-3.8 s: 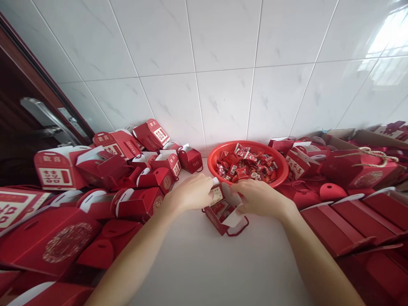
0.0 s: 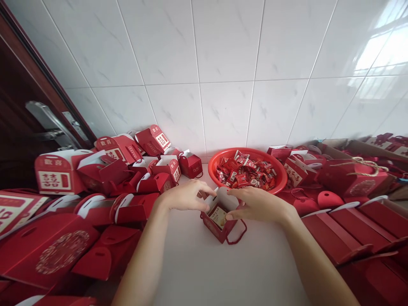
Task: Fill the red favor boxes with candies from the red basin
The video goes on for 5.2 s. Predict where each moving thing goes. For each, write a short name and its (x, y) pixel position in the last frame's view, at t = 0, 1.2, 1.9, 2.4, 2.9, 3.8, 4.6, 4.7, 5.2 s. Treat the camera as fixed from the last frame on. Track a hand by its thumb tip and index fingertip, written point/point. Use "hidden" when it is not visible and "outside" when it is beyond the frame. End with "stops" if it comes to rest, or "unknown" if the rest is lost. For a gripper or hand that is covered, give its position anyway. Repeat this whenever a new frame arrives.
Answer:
red favor box with cord handles: (220, 220) (218, 226) stops
left hand: (209, 209)/(217, 197) (214, 228)/(222, 215) (212, 230)/(217, 219) (212, 231)/(214, 218) (212, 230)/(216, 217) (218, 227)/(224, 210) (217, 225)/(225, 205) (218, 226)/(225, 208) (212, 220)/(218, 204)
right hand: (228, 218)/(224, 201) (228, 219)/(215, 194) (224, 231)/(221, 208) (225, 230)/(223, 208) stops

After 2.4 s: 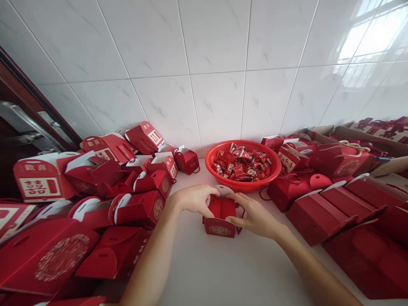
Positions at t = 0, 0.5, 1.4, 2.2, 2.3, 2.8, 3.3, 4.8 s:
left hand: (215, 221)/(216, 209) (215, 220)/(217, 207) (220, 216)/(224, 201) (219, 214)/(225, 196) (220, 215)/(225, 198) (214, 211)/(219, 195) (215, 231)/(225, 192) (217, 228)/(220, 199)
right hand: (227, 219)/(223, 198) (227, 219)/(224, 198) (227, 218)/(224, 198) (228, 217)/(224, 197) (227, 217)/(224, 198) (226, 216)/(224, 198) (227, 228)/(223, 196) (226, 224)/(223, 200)

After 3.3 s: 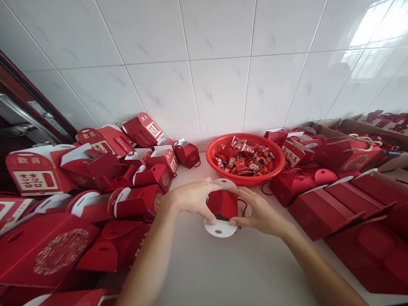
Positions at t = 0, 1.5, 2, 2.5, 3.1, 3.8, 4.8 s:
left hand: (216, 226)/(227, 187) (218, 222)/(221, 193) (220, 213)/(221, 201) (218, 201)/(221, 198) (211, 213)/(216, 198) (218, 202)/(211, 199) (218, 205)/(210, 201)
right hand: (228, 223)/(225, 191) (227, 219)/(224, 195) (228, 218)/(225, 193) (228, 210)/(225, 189) (229, 208)/(234, 197) (229, 201)/(232, 194) (227, 200)/(232, 199)

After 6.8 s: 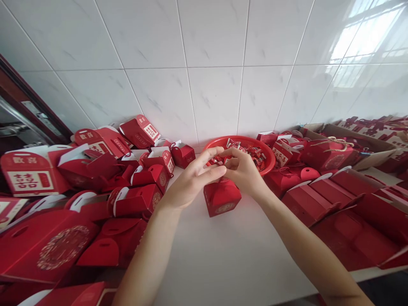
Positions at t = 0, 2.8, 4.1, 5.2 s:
red favor box with cord handles: (222, 196) (223, 203) (228, 200) (250, 206)
left hand: (225, 165)/(227, 149) (223, 197)/(217, 193) (222, 201)/(225, 176) (224, 199)/(222, 186)
right hand: (220, 170)/(218, 158) (216, 181)/(214, 176) (225, 178)/(224, 170) (254, 162)/(254, 159)

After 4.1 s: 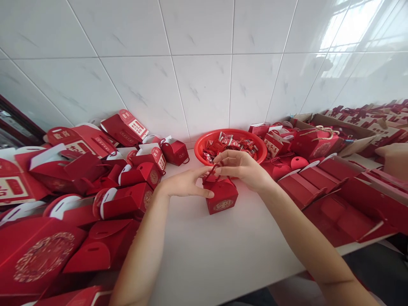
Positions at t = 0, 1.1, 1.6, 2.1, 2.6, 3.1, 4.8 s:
red favor box with cord handles: (221, 194) (243, 198) (330, 126) (348, 140) (363, 152) (359, 157) (341, 161)
left hand: (215, 195)/(217, 170) (217, 193)/(215, 180) (219, 201)/(219, 188) (219, 201)/(218, 188) (219, 200)/(218, 188) (218, 200)/(218, 189) (211, 194)/(212, 182)
right hand: (216, 172)/(215, 164) (245, 154)/(244, 151) (380, 65)/(376, 57) unknown

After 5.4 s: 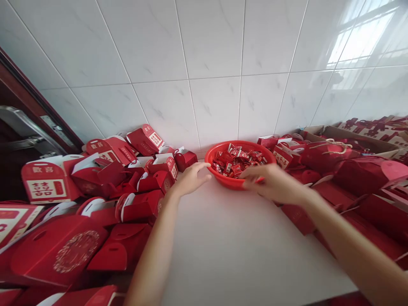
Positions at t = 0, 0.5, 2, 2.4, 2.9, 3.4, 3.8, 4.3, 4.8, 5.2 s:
red favor box with cord handles: (186, 159) (189, 160) (207, 201) (213, 204) (215, 201) (220, 203) (221, 205) (219, 208) (222, 206) (224, 204)
left hand: (211, 175)/(212, 166) (187, 159)/(183, 153) (196, 181)/(201, 184) (200, 196)/(204, 200) (196, 191)/(206, 191) unknown
right hand: (246, 183)/(241, 185) (204, 230)/(198, 234) (227, 187)/(228, 198) (223, 188)/(234, 200) (229, 192)/(232, 203) (233, 190)/(239, 202) (233, 192)/(231, 189) (222, 206)/(224, 186) (227, 199)/(231, 193) (232, 194)/(234, 187)

